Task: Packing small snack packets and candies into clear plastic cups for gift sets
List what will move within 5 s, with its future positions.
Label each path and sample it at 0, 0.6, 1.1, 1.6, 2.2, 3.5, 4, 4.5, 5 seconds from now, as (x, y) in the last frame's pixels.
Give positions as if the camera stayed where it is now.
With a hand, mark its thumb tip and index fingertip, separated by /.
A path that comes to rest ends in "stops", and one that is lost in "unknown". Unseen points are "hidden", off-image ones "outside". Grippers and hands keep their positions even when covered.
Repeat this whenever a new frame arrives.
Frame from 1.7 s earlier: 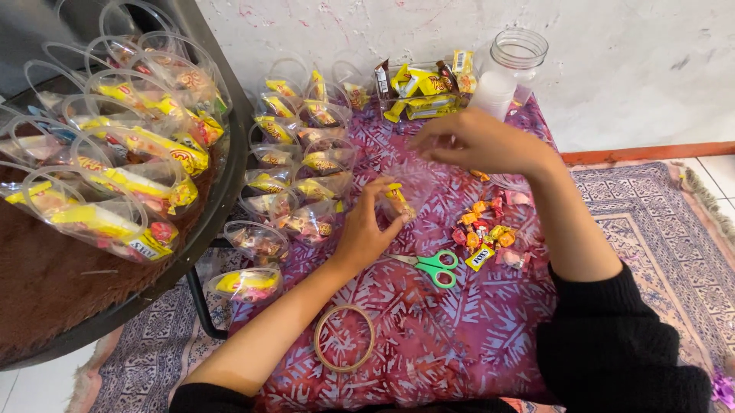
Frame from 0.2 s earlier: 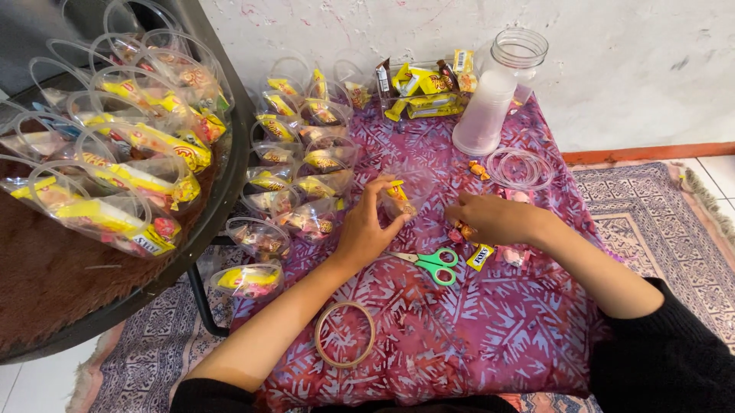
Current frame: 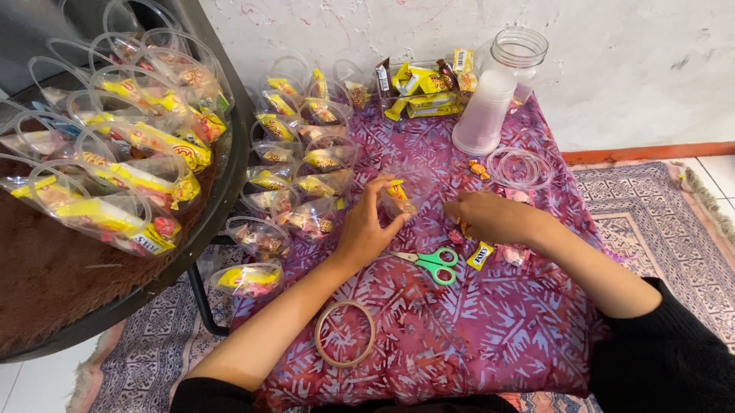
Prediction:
orange wrapped candy: (462, 226) (458, 207) (400, 170) hidden hidden hidden hidden hidden hidden
green-handled scissors: (430, 263) (430, 263) (430, 263) (430, 263) (430, 263) (438, 249) (403, 341) (399, 374) (415, 313)
small strip of tape: hidden hidden hidden hidden hidden hidden hidden (397, 255) (387, 239)
left hand: (410, 216)/(392, 187) (408, 215)/(391, 185) (407, 217)/(390, 185) (408, 216)/(390, 184) (405, 214)/(381, 163) (387, 252)/(385, 250) (408, 243)/(406, 248) (400, 229)/(397, 238) (389, 220)/(392, 228)
right hand: (468, 229)/(455, 218) (469, 211)/(460, 204) (406, 180)/(398, 167) (414, 179)/(413, 172) (419, 204)/(422, 198) (449, 264)/(427, 244) (427, 344)/(389, 336) (424, 372)/(391, 366) (433, 326)/(398, 305)

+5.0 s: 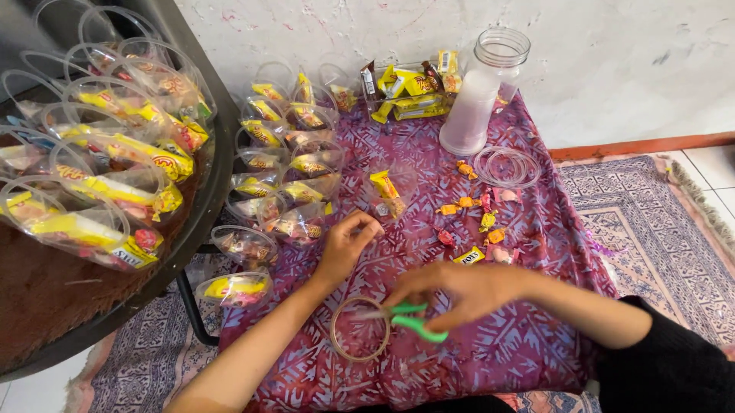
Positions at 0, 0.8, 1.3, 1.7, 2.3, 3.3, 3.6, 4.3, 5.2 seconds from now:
green-handled scissors: (402, 318) (413, 263) (409, 261) (408, 260) (407, 258) (412, 264) stops
small strip of tape: (376, 243) (373, 248) (372, 248) (372, 250) (374, 260) (389, 246) (394, 249) hidden hidden
left hand: (377, 224)/(380, 231) (372, 218)/(380, 232) (372, 218)/(380, 232) (371, 217)/(380, 232) (371, 218)/(380, 232) (382, 231)/(390, 242) (390, 240)/(394, 250) (373, 226)/(380, 219) (388, 214)/(359, 172)
right hand: (421, 331)/(385, 311) (428, 272)/(408, 258) (422, 270)/(403, 257) (421, 270)/(404, 256) (422, 267)/(407, 258) (405, 250)/(403, 235) (396, 251)/(403, 247) (455, 180)/(458, 164) (529, 157)/(527, 129)

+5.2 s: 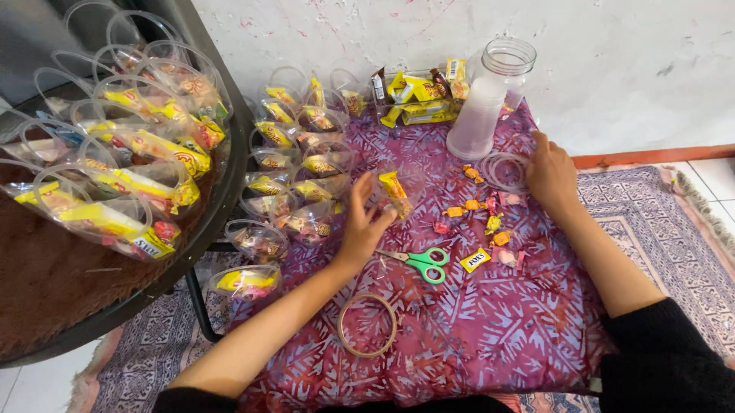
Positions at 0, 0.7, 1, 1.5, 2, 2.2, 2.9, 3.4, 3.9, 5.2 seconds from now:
clear plastic cup with snacks: (399, 193) (399, 196) (399, 197) (402, 199) (403, 199) (402, 200) (401, 204) (399, 208) stops
clear plastic ring: (511, 168) (515, 160) (517, 154) (507, 124) (406, 123) (401, 140) (397, 180) (391, 190) stops
left hand: (397, 213)/(369, 172) (403, 211)/(387, 183) (402, 216)/(389, 190) (401, 213)/(394, 195) (398, 213)/(391, 197) (402, 212)/(392, 195) (398, 206)/(389, 200) (397, 205)/(388, 186) (395, 205)/(386, 192) (391, 202)/(387, 202)
right hand: (535, 162)/(534, 135) (528, 164)/(532, 137) (520, 162)/(527, 136) (513, 133)/(528, 91) (438, 127)/(444, 70) (433, 147)/(424, 94) (423, 188)/(402, 157) (406, 205)/(373, 172) (409, 203)/(375, 172) (417, 207)/(390, 182)

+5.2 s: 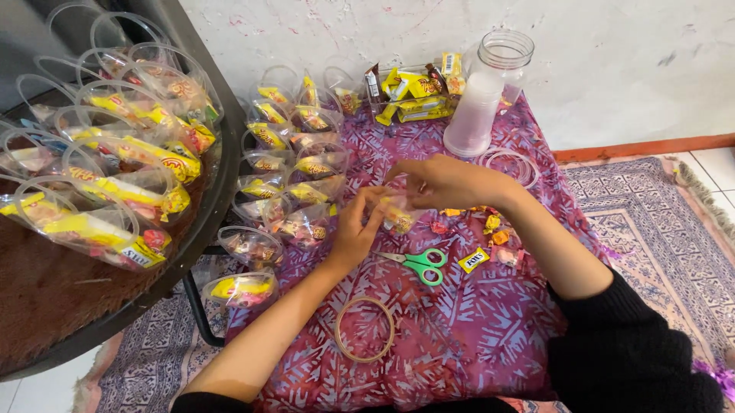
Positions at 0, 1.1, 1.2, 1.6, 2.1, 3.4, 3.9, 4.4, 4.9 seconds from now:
right hand: (412, 208)/(385, 183) (402, 208)/(385, 183) (402, 208)/(387, 183) (399, 210)/(389, 176) (389, 210)/(392, 177) (394, 200)/(397, 196) (393, 201)/(394, 195) (393, 196)/(393, 202) (398, 208)/(393, 204)

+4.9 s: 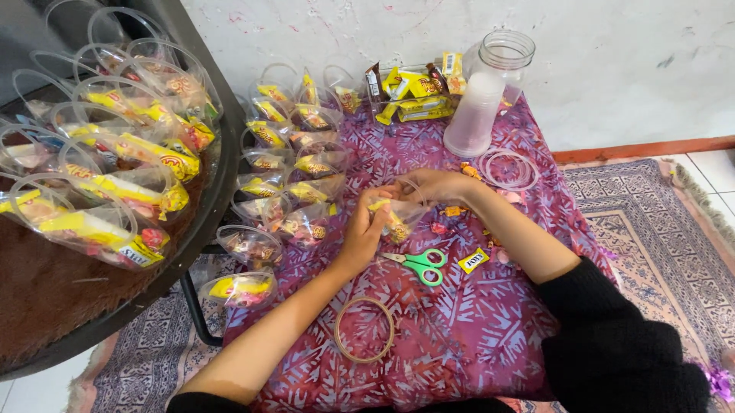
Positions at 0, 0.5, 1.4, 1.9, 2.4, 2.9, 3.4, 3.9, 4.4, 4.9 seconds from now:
clear plastic cup with snacks: (396, 217) (388, 212) (365, 177) (310, 257) (300, 260) stops
clear plastic ring: (397, 198) (393, 194) (367, 138) (317, 230) (304, 242) stops
stack of clear plastic cups: (474, 115) (474, 115) (474, 115) (474, 115) (474, 115) (474, 115) (477, 113) (478, 112) (407, 195) (406, 200)
left hand: (387, 206)/(389, 197) (378, 200)/(383, 195) (419, 236)/(402, 200) (335, 269)/(330, 243) (419, 230)/(401, 213) (411, 231)/(412, 218) (410, 231)/(412, 217) (410, 231)/(411, 211) (419, 232)/(383, 180) (413, 230)/(383, 179)
right hand: (398, 208)/(393, 203) (400, 208)/(391, 202) (388, 194)/(375, 168) (336, 266)/(330, 235) (353, 240)/(337, 220) (475, 94)/(485, 66) (481, 105)/(485, 73) (485, 98)/(497, 65) (427, 184)/(402, 150) (421, 197)/(391, 156)

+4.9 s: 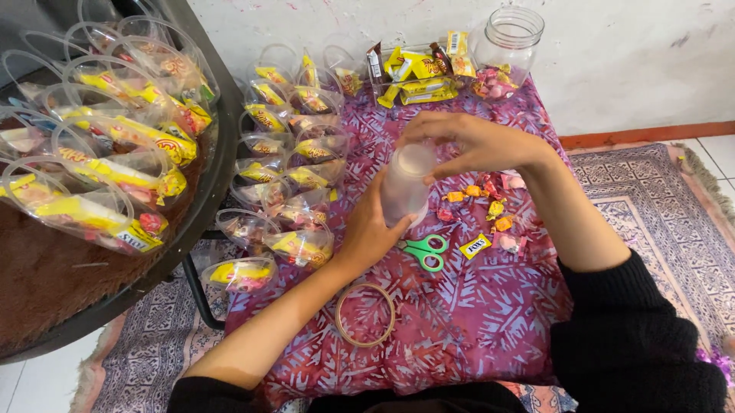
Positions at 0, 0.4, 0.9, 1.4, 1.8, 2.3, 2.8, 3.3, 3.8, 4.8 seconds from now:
stack of clear plastic cups: (408, 186) (396, 183) (401, 186) (418, 184) (518, 64) (485, 95) stops
empty clear plastic cup: hidden (441, 91) (398, 130) (399, 150) (399, 166) (399, 166) (393, 160) (403, 186) (404, 196) (405, 196)
left hand: (415, 217)/(385, 165) (407, 211)/(375, 170) (406, 224)/(368, 173) (402, 229)/(373, 170) (412, 213)/(410, 182) (405, 214)/(412, 178) (405, 205)/(386, 160) (409, 214)/(386, 166) (414, 218)/(385, 162) (412, 217)/(388, 168)
right hand: (422, 182)/(393, 140) (453, 97)/(454, 57) (411, 153)/(398, 139) (431, 188)/(397, 119) (512, 76)/(541, 6) (487, 100)/(505, 43) (414, 192)/(380, 129) (402, 177)/(401, 156) (405, 169)/(406, 182) (369, 82)/(387, 74)

